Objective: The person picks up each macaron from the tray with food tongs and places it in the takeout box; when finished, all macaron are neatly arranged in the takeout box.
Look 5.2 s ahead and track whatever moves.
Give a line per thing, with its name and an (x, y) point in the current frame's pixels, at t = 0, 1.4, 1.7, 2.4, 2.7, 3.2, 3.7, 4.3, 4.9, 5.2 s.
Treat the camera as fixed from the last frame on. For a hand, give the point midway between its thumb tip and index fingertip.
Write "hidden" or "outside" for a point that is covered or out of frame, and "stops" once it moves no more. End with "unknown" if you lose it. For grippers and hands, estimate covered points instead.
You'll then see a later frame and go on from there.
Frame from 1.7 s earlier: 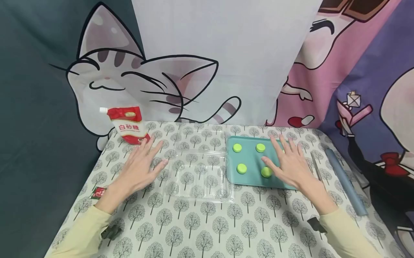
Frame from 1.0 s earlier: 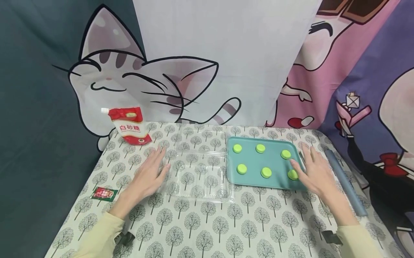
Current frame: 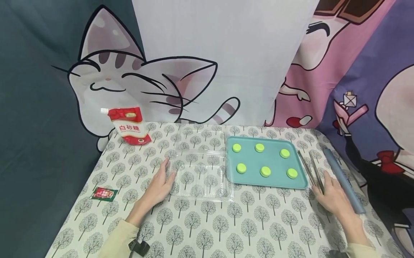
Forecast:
metal food tongs: (313, 174) (320, 171) (323, 172) (318, 185) (316, 185) (315, 184) (305, 175) (277, 164) (250, 161) (237, 161)
green macaron: (292, 173) (292, 173) (292, 173) (292, 173) (292, 173) (292, 168) (280, 158) (256, 149) (229, 146) (216, 148)
right hand: (322, 178) (329, 184) (331, 184) (327, 200) (326, 200) (325, 197) (316, 188) (292, 175) (264, 166) (250, 165)

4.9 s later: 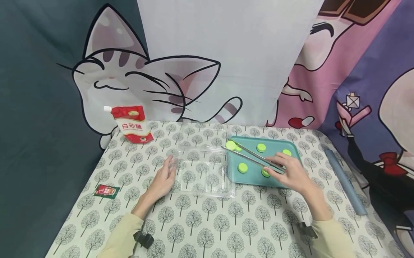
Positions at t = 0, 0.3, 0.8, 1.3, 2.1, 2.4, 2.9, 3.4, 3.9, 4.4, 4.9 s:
metal food tongs: (254, 158) (240, 158) (219, 162) (208, 165) (216, 165) (232, 163) (265, 162) (287, 173) (297, 184) (296, 184) (293, 176)
green macaron: (231, 145) (218, 147) (197, 157) (189, 164) stops
green macaron: (265, 173) (265, 173) (265, 173) (265, 173) (265, 173) (265, 173) (265, 173) (265, 173) (265, 173) (268, 168) (264, 158)
right hand: (266, 166) (252, 165) (230, 167) (219, 167) (228, 169) (243, 169) (277, 170) (298, 183) (308, 195) (306, 194) (304, 187)

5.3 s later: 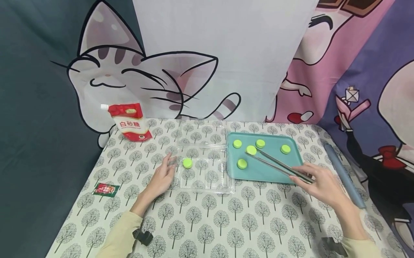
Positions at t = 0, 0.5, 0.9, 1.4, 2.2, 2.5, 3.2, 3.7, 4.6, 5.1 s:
metal food tongs: (282, 167) (260, 161) (244, 162) (231, 165) (227, 165) (236, 162) (269, 163) (274, 172) (271, 174) (275, 168)
green macaron: (251, 150) (230, 147) (214, 153) (204, 161) (203, 164) stops
green macaron: (242, 164) (242, 164) (242, 164) (242, 164) (242, 164) (242, 164) (242, 164) (242, 164) (243, 162) (244, 154)
right hand: (293, 176) (271, 169) (254, 169) (241, 171) (238, 170) (247, 169) (280, 171) (285, 182) (280, 183) (285, 177)

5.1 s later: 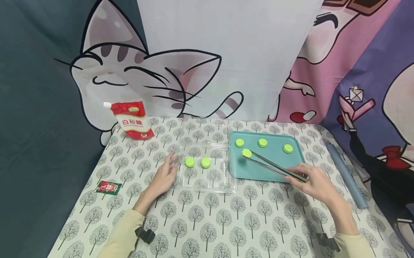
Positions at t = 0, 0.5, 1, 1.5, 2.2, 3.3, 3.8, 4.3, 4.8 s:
metal food tongs: (278, 167) (267, 162) (253, 163) (245, 162) (241, 161) (268, 150) (263, 151) (265, 151) (270, 146)
green macaron: (247, 153) (234, 150) (223, 156) (220, 159) (221, 163) stops
green macaron: (239, 143) (239, 143) (239, 143) (239, 143) (239, 143) (239, 143) (239, 143) (241, 142) (246, 130)
right hand: (288, 177) (277, 171) (263, 169) (256, 167) (252, 167) (278, 157) (273, 158) (274, 158) (280, 155)

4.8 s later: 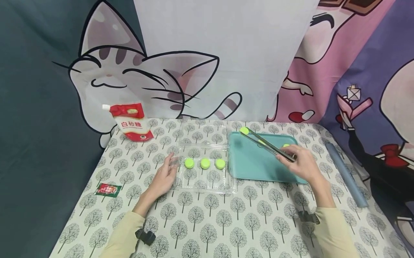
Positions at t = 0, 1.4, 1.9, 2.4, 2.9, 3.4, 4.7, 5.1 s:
metal food tongs: (269, 145) (231, 162) (217, 173) (211, 178) (222, 165) (250, 150) (279, 155) (280, 158)
green macaron: (245, 130) (200, 155) (188, 173) (186, 178) stops
right hand: (279, 155) (242, 169) (228, 178) (224, 181) (234, 173) (259, 161) (287, 164) (288, 166)

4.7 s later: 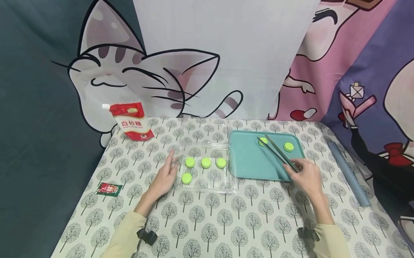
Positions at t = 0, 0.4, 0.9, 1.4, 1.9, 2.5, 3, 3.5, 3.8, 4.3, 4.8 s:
metal food tongs: (281, 154) (281, 157) (283, 153) (274, 152) (258, 160) (237, 175) (232, 178) (233, 178) (240, 171) (271, 160) (288, 156)
green macaron: (263, 141) (263, 142) (262, 134) (248, 131) (229, 141) (209, 166) (203, 174) stops
right hand: (288, 163) (289, 165) (290, 164) (282, 164) (268, 171) (249, 182) (242, 184) (244, 184) (252, 180) (281, 171) (297, 167)

